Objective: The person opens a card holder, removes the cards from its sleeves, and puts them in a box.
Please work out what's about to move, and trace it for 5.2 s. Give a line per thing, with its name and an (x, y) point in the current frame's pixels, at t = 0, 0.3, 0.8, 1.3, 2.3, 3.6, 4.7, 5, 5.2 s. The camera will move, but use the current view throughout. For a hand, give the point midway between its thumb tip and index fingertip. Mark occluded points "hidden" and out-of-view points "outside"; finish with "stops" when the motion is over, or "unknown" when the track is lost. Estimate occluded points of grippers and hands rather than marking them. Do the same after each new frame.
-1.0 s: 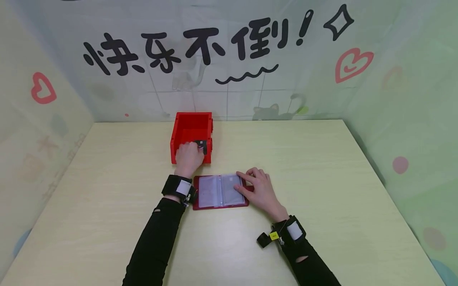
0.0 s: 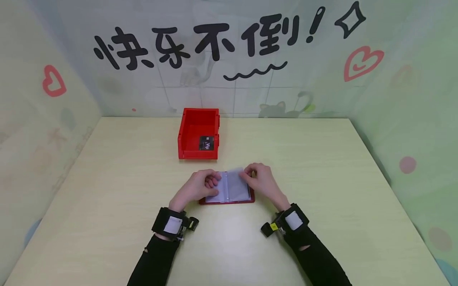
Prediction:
left hand: (217, 184) (214, 177) (209, 173) (208, 172) (225, 178) (225, 181) stops
right hand: (238, 175) (228, 174) (222, 186) (232, 178) (234, 179) stops

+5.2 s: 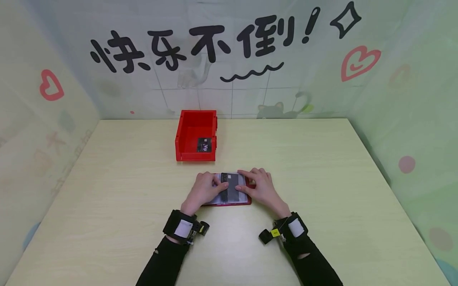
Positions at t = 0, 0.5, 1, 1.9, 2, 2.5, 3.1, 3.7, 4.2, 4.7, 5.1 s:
plain black chip card: (230, 188) (218, 184) (212, 180) (203, 152) (202, 150) (200, 141) (204, 141) (206, 143) stops
left hand: (223, 186) (215, 178) (207, 172) (196, 148) (195, 146) (194, 137) (197, 135) (202, 143) (203, 150) (203, 146) (221, 179)

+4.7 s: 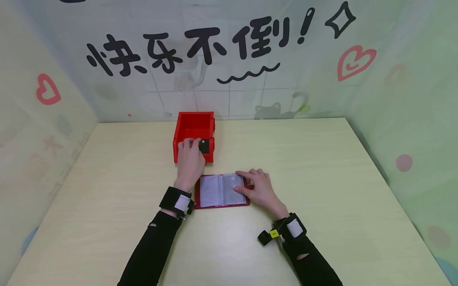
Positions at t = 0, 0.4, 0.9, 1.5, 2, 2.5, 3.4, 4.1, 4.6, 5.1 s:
left hand: (201, 148) (219, 181) (221, 188) (220, 185) (212, 175) (208, 179) (216, 178) (224, 181) stops
right hand: (232, 180) (232, 180) (233, 180) (231, 178) (224, 177) (222, 183) (232, 179) (236, 176) stops

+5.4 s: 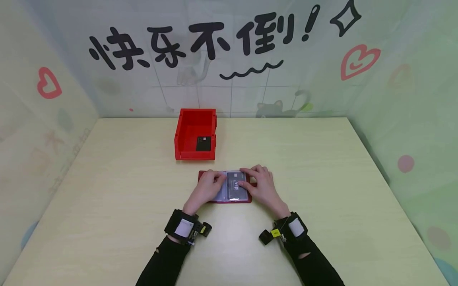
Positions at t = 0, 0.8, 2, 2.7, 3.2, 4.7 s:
black VIP card: (237, 186) (236, 185) (235, 185) (229, 185) (221, 184) (198, 139)
left hand: (223, 175) (223, 176) (224, 180) (221, 179) (215, 175) (189, 134)

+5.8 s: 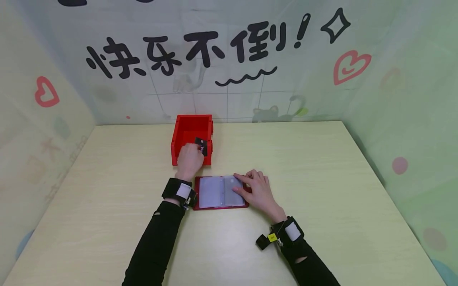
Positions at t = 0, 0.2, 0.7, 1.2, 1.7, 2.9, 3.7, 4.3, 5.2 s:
left hand: (199, 151) (200, 155) (200, 154) (212, 178) (214, 184) (212, 179) (205, 178) (220, 183) (220, 184)
right hand: (231, 181) (231, 182) (232, 182) (232, 182) (231, 182) (221, 189) (231, 184) (231, 185) unknown

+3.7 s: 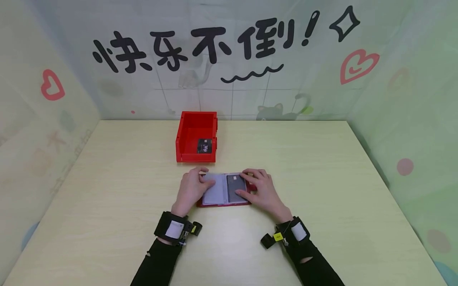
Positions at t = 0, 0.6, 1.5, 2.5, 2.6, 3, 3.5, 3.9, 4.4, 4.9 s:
plain black chip card: (236, 188) (236, 188) (236, 188) (236, 188) (236, 188) (236, 189) (235, 188) (232, 188) (227, 187) (217, 183)
left hand: (209, 175) (224, 180) (223, 181) (223, 180) (223, 179) (224, 179) (224, 184) (222, 183) (222, 182) (213, 173)

